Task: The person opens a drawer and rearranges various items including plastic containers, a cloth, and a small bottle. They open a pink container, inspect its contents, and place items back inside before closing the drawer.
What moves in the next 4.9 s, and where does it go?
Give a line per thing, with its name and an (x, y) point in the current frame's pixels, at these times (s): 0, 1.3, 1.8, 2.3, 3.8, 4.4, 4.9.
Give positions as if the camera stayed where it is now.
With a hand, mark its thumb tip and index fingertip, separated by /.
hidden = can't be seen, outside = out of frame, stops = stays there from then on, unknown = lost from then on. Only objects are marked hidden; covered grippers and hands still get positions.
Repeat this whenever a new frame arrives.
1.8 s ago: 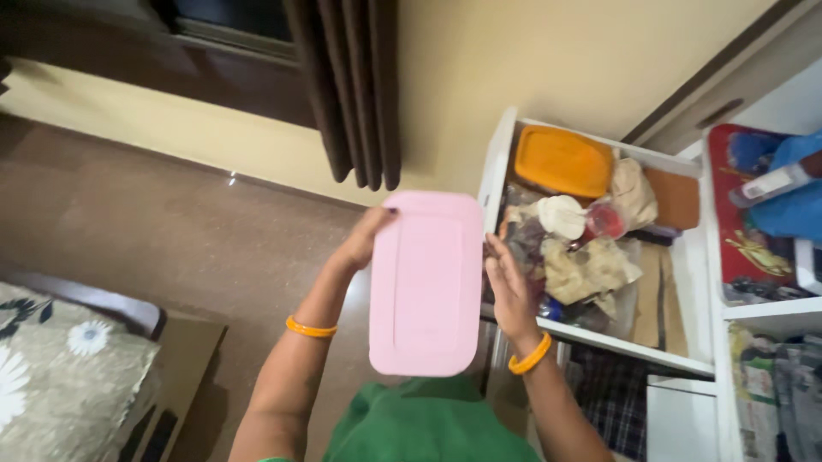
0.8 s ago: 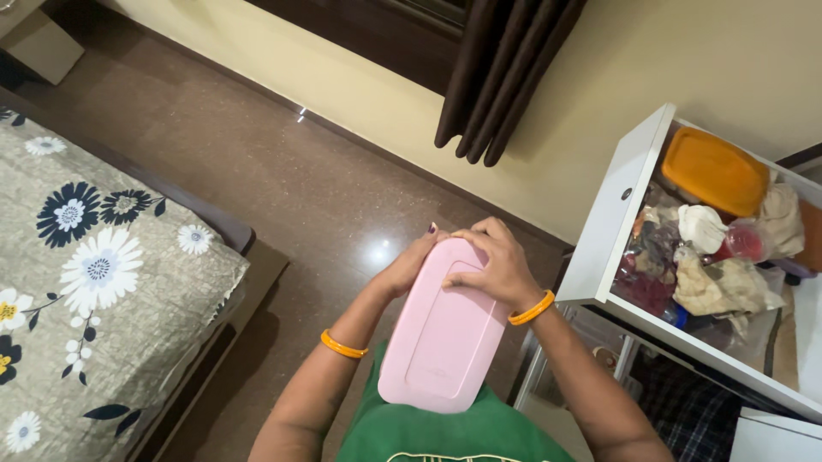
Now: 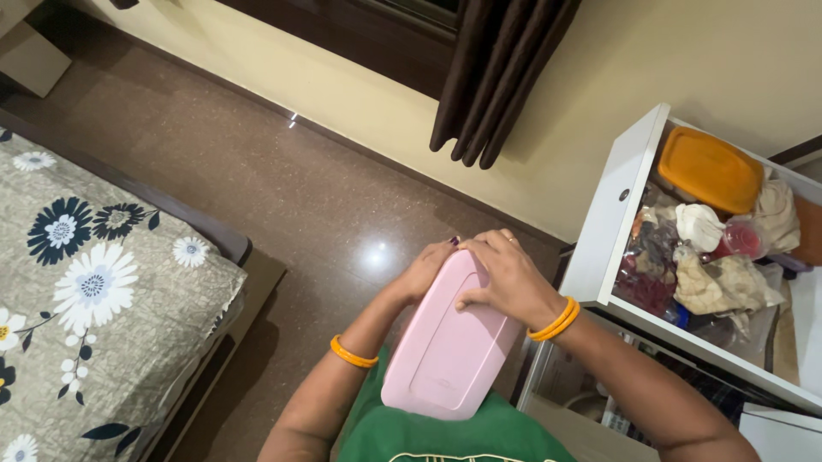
pink plastic lid: (452, 336) (579, 268) (724, 288) (704, 327) (745, 331) stops
translucent pink container: (450, 341) (540, 253) (615, 210) (693, 226) (750, 232) stops
gold bangles in white packet: hidden (509, 218) (570, 176) (655, 188) (700, 196) (727, 192) outside
small pink clip: hidden hidden (636, 216) (715, 234) (767, 239) stops
bangle bundle in printed wrapper: hidden hidden (640, 207) (714, 235) (758, 242) stops
left hand: (452, 244)/(468, 256) (487, 190)/(504, 183) (539, 151)/(558, 135) (633, 157)/(656, 148) (681, 171)/(689, 157) (698, 190)/(693, 143) (780, 258)/(793, 241)
right hand: (460, 308)/(461, 244) (663, 233)/(675, 209) (808, 266)/(815, 257) (764, 288)/(771, 280) (721, 211)/(739, 213) (746, 202)/(780, 193) outside

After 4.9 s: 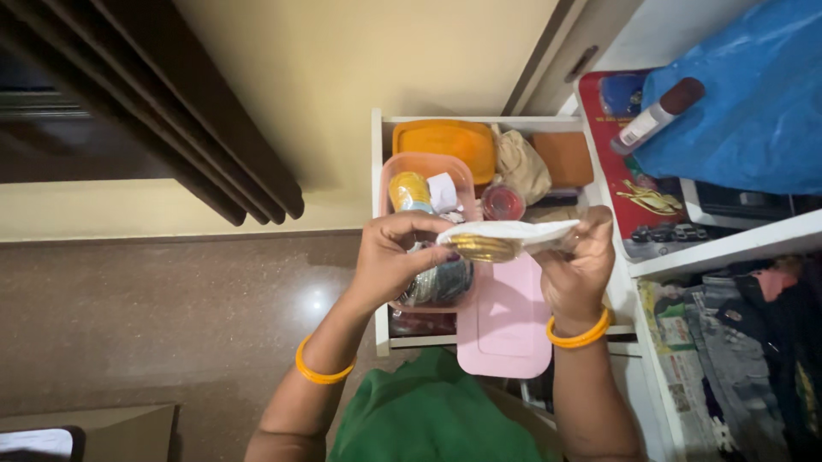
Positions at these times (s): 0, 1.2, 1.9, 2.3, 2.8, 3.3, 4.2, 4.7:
gold bangles in white packet: (501, 240) (370, 130) (309, 175) (311, 169) (316, 170) (329, 169) (343, 172) (417, 186)
left hand: (447, 253)/(449, 232) (341, 148)/(348, 145) (289, 199)/(293, 196) (292, 191)/(296, 188) (297, 191)/(301, 185) (309, 187)/(312, 182) (320, 186)/(325, 181) (401, 190)/(403, 170)
right hand: (528, 245)/(578, 227) (512, 206)/(530, 180) (434, 234)/(431, 219) (447, 208)/(461, 185) (441, 203)/(453, 184) (451, 239)/(454, 226) (404, 312)/(387, 287) (427, 294)/(421, 276)

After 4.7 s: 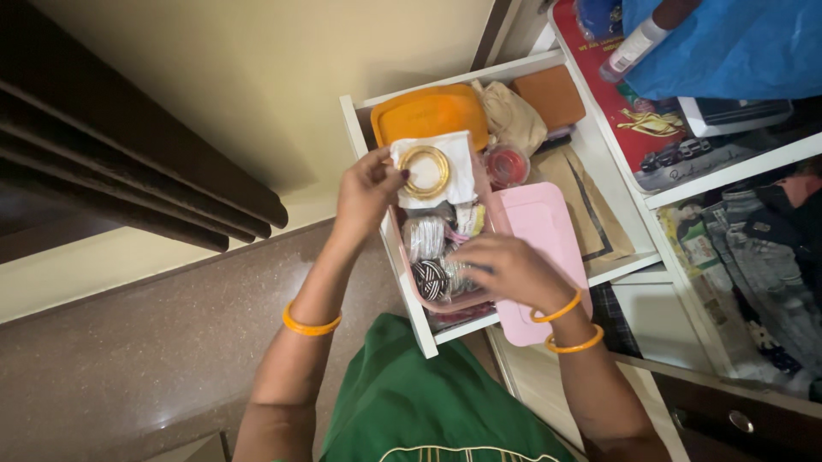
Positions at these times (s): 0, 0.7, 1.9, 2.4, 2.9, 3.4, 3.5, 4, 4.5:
small pink clip: (455, 237) (455, 237) (481, 216) (508, 243) (506, 240) (477, 231) (477, 237) (465, 241) (483, 235)
left hand: (406, 173)/(400, 150) (409, 192)/(404, 153) (439, 241)/(437, 172) (437, 240)/(435, 172) (462, 237)/(468, 195) (471, 244)/(477, 222) (471, 249)/(476, 227) (461, 253)/(475, 226) (447, 240)/(457, 202)
right hand: (464, 274)/(452, 258) (472, 192)/(471, 166) (489, 220)/(483, 218) (522, 245)/(497, 243) (507, 254)/(500, 241) (494, 239)/(494, 216) (480, 251)/(487, 221) (484, 256)/(473, 247) (495, 246)/(482, 243)

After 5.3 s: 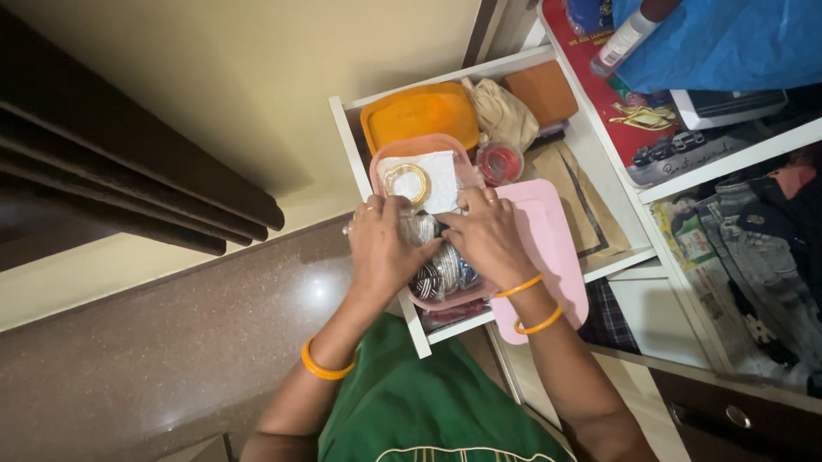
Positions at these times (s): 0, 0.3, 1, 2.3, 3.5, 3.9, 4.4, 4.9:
pink plastic lid: (534, 261) (534, 261) (534, 261) (534, 261) (585, 235) (565, 246) (537, 255) (536, 259)
bangle bundle in printed wrapper: (465, 214) (465, 214) (465, 214) (465, 214) (465, 214) (472, 223) (469, 223) (483, 221)
left hand: (434, 240)/(402, 203) (430, 238)/(404, 205) (422, 236)/(404, 209) (394, 210)/(382, 194) (449, 214)/(448, 210) (465, 217)/(474, 216) (460, 215)/(466, 208) (448, 240)/(462, 222)
right hand: (449, 238)/(440, 219) (450, 233)/(445, 215) (452, 252)/(449, 239) (478, 220)/(471, 209) (630, 221)/(632, 211) (603, 225)/(600, 215) (564, 242)/(576, 235) (496, 235)/(502, 200)

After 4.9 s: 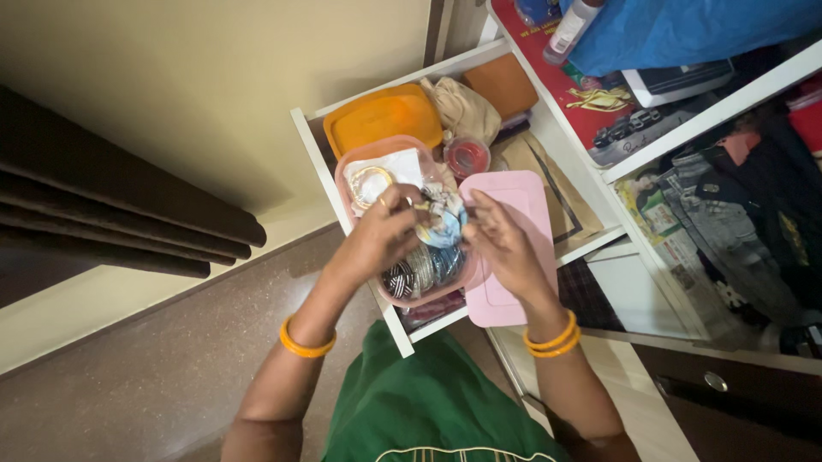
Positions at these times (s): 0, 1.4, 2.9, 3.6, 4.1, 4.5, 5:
bangle bundle in printed wrapper: (441, 217) (458, 272) (499, 188) (501, 195) (496, 195) (462, 200) (422, 215)
left hand: (419, 239)/(429, 220) (441, 250)/(448, 251) (406, 217)/(408, 207) (398, 194)/(403, 177) (402, 211)/(404, 203) (400, 213)/(405, 207) (406, 206)/(416, 197)
right hand: (466, 230)/(470, 195) (474, 255)/(461, 230) (510, 194)/(519, 167) (511, 198)/(518, 173) (505, 198)/(511, 173) (471, 207)/(466, 180) (450, 213)/(420, 209)

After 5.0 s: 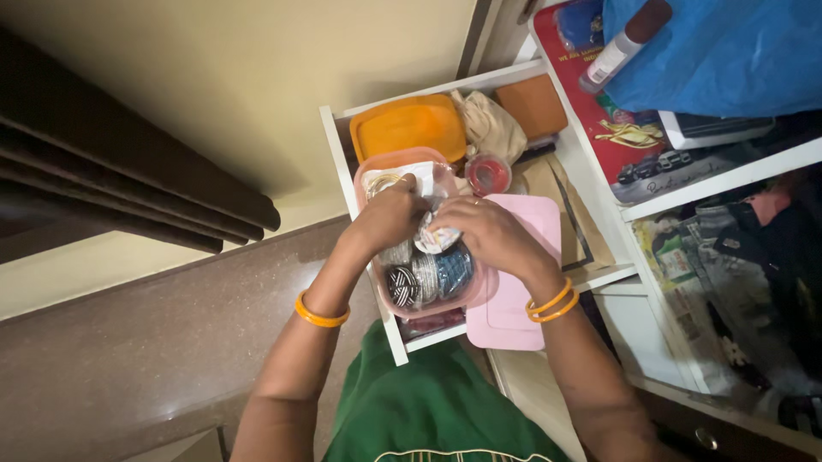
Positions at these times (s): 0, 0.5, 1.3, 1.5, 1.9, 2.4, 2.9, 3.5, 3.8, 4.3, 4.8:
pink plastic lid: (514, 272) (514, 272) (514, 272) (514, 272) (514, 272) (518, 274) (541, 258) (455, 230) (442, 223) (439, 224) (425, 223)
gold bangles in white packet: (397, 184) (397, 186) (387, 200) (387, 200) (387, 200) (387, 200) (387, 200) (387, 200) (387, 200) hidden hidden
left hand: (422, 217)/(433, 209) (424, 219)/(430, 208) (423, 211)/(433, 177) (424, 214)/(441, 178) (429, 213)/(433, 203) (430, 217)/(436, 201) (428, 213)/(435, 198) (426, 208)/(420, 204) (423, 198)/(426, 174) (357, 184)/(356, 173) (358, 196)/(368, 204)
right hand: (466, 233)/(435, 226) (445, 225)/(434, 222) (439, 243)/(438, 214) (439, 242)/(434, 216) (454, 230)/(455, 194) (553, 231)/(587, 208) (587, 232)/(585, 215) (491, 189)/(483, 182) (475, 188)/(466, 183) (474, 180)/(464, 175) (455, 175)/(448, 164)

